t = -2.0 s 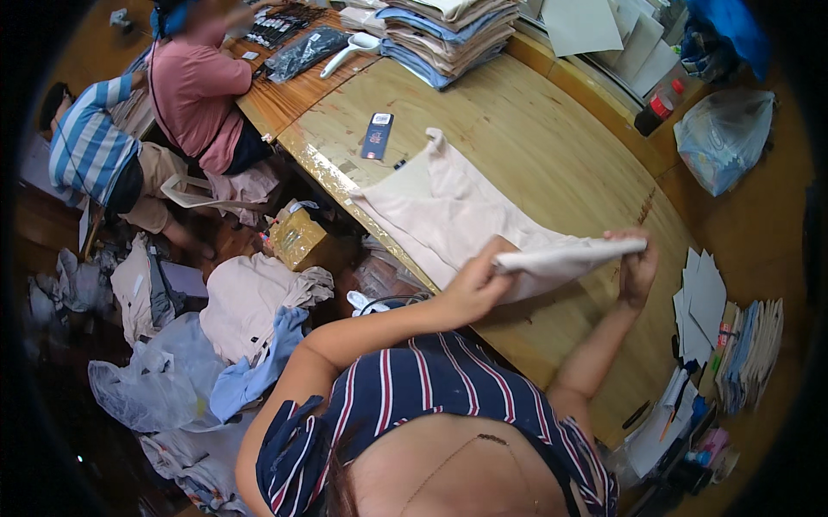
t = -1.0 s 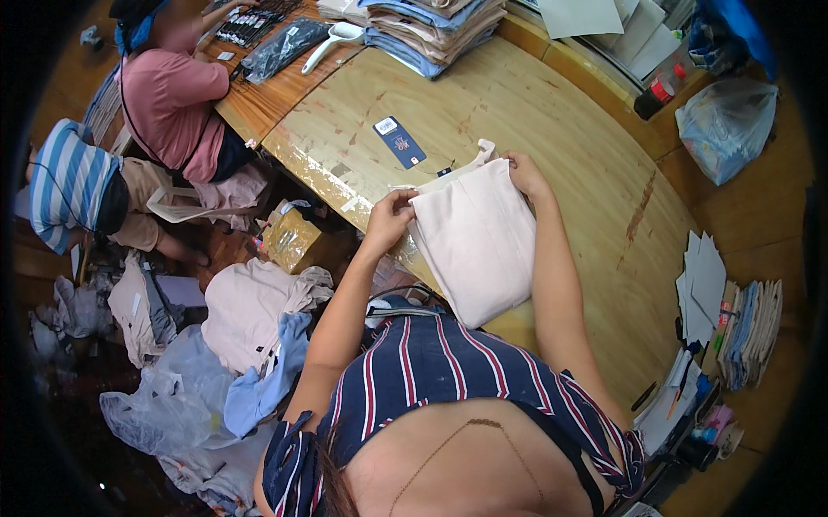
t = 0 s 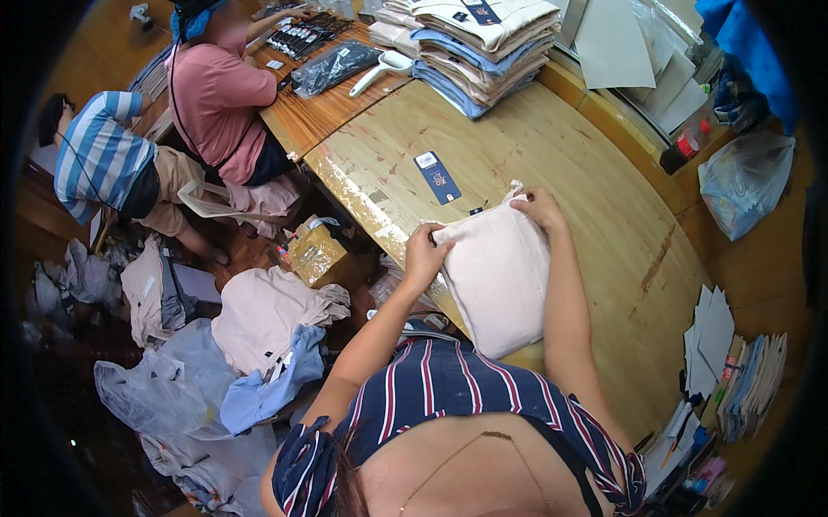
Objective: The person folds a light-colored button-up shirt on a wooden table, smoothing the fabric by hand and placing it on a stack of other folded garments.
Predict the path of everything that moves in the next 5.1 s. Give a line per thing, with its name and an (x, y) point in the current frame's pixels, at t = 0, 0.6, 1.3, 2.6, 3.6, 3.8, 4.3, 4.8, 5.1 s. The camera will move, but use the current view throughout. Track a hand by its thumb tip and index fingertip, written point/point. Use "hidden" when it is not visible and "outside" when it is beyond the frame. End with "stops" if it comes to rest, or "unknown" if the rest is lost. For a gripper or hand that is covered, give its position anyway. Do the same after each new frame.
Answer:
pale pink shirt with navy tags: (498, 274) (493, 275) (563, 189) (510, 260) stops
black thread snips: (643, 442) (643, 442) (643, 442) (643, 442) (643, 442) (646, 430) (605, 351) (530, 333) (529, 330)
left hand: (453, 242)/(439, 226) (446, 234)/(434, 225) (493, 187)/(502, 173) (481, 338)/(501, 322) (511, 314)/(516, 309) (511, 316)/(515, 312) (509, 323)/(510, 317) (503, 334)/(504, 328) (500, 342)/(502, 335)
right hand: (516, 204)/(519, 199) (511, 205)/(521, 201) (627, 224)/(631, 205) (521, 225)/(545, 192) (642, 407)/(648, 415) (639, 429)/(649, 431) (596, 363)/(604, 354) (520, 339)/(536, 324) (520, 335)/(535, 322)

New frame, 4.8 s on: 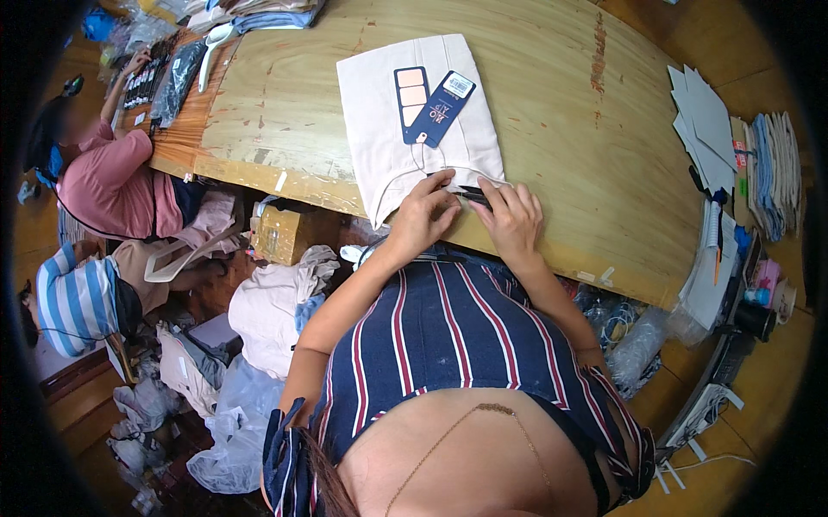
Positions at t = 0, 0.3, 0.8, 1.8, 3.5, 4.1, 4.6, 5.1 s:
pale pink shirt with navy tags: (418, 123) (418, 122) (418, 123) (421, 117) (420, 121) (415, 122) (432, 133) outside
black thread snips: (474, 195) (472, 193) (475, 192) (634, 192) stops
left hand: (454, 210)/(452, 202) (455, 219)/(454, 211) (453, 229)/(454, 220) (394, 197)/(389, 175) (383, 101)/(342, 85) (383, 184)/(369, 198) (393, 201)/(379, 195) outside
right hand: (477, 205)/(485, 180) (476, 201)/(483, 178) (484, 198)/(492, 179) (509, 205)/(503, 179) (507, 221)/(496, 196) (478, 137)/(466, 137) (479, 171)/(471, 162) outside

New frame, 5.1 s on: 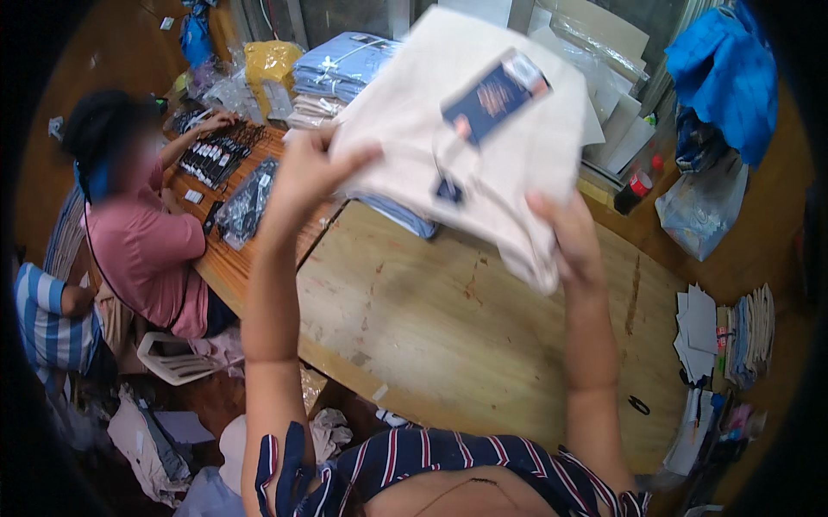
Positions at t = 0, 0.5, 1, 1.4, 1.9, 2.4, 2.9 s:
pale pink shirt with navy tags: (466, 136) (433, 100) (394, 98) (413, 101) stops
pale pink shirt with white tag: (233, 452) (233, 452) (233, 452) (233, 452) (233, 452) (266, 475) (251, 473)
left hand: (380, 151)/(368, 148) (429, 72)/(402, 38) (501, 88)/(489, 56) (568, 404)/(579, 367) (439, 474)/(418, 453) (310, 477)/(314, 478) (294, 457)/(303, 461)
right hand: (531, 195)/(524, 164) (452, 128)/(453, 120) (653, 391)/(666, 380) (630, 402)/(638, 395) (628, 371)/(638, 359) (523, 426)/(516, 415) (530, 425)/(521, 415)

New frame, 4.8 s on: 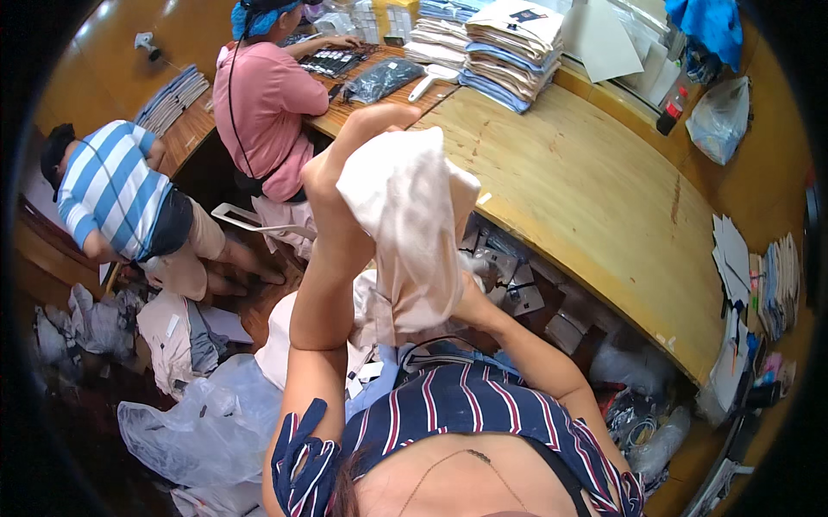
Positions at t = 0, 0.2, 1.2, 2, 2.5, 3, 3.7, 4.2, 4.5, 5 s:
pale pink shirt with white tag: (408, 226) (397, 212) (428, 226) (423, 214) (595, 259) (649, 108) (642, 226) (632, 234) (631, 238) (640, 232)
left hand: (359, 123)/(345, 89) (391, 132)/(390, 115) (412, 166)/(413, 145) (339, 70)/(313, 44) (474, 60)/(467, 36) outside (575, 215)/(588, 196) (556, 212)/(561, 207) (576, 207)/(577, 200) (599, 204)/(600, 198)
right hand: (435, 294)/(437, 261) (430, 289)/(424, 270) (458, 263)/(460, 230) (561, 271)/(559, 258) (771, 353)/(769, 338) unknown

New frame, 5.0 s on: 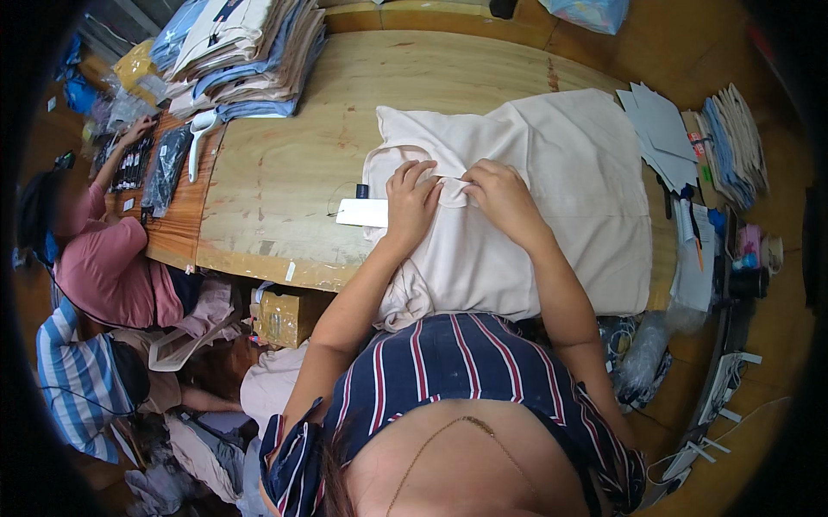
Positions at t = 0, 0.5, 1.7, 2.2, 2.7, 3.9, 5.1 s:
pale pink shirt with white tag: (511, 207) (505, 218) (490, 215) (483, 176) outside (470, 185) (466, 199)
left hand: (440, 190)/(438, 181) (415, 201)/(406, 193) (390, 142)/(388, 142) (235, 73)/(260, 60) unknown
right hand: (468, 189)/(468, 180) (483, 198)/(485, 184) (637, 190)/(646, 201) (727, 154)/(724, 136) unknown

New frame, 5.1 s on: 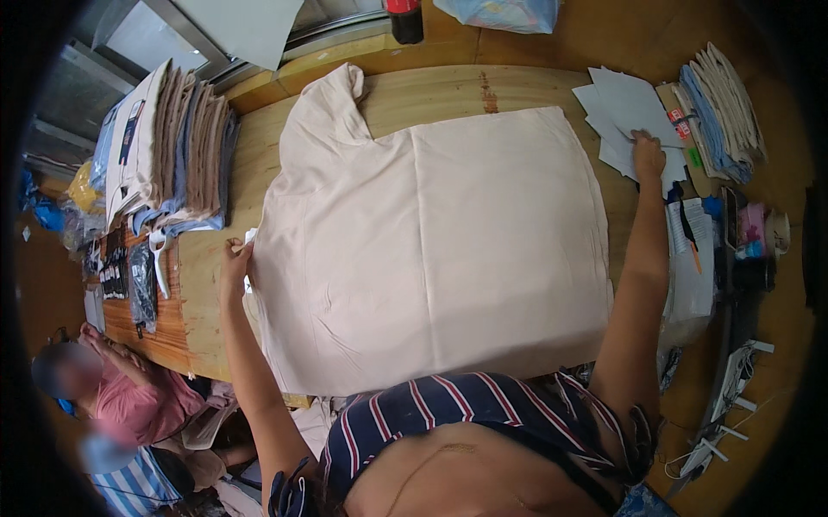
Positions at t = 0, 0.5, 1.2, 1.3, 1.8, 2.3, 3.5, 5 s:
pale pink shirt with white tag: (427, 246) (419, 244) (420, 244) (424, 244) (432, 242) (411, 259) (440, 267) (415, 266)
cardboard folding sheet: hidden hidden hidden hidden (646, 158) (626, 89) (339, 305) (333, 307)
left hand: (245, 245)/(245, 244) (253, 253)/(249, 232) (245, 236)/(244, 226) (246, 233)/(242, 220) (266, 237)/(256, 219) (296, 362)/(283, 351) (297, 338)/(278, 323) (256, 206)/(258, 204)
right hand: (637, 140)/(632, 131) (596, 229)/(604, 230) (596, 202)/(604, 196) (580, 192)/(590, 178) (613, 159)/(615, 145) (652, 114)/(652, 102) (402, 262)/(408, 221) (617, 153)/(626, 136)

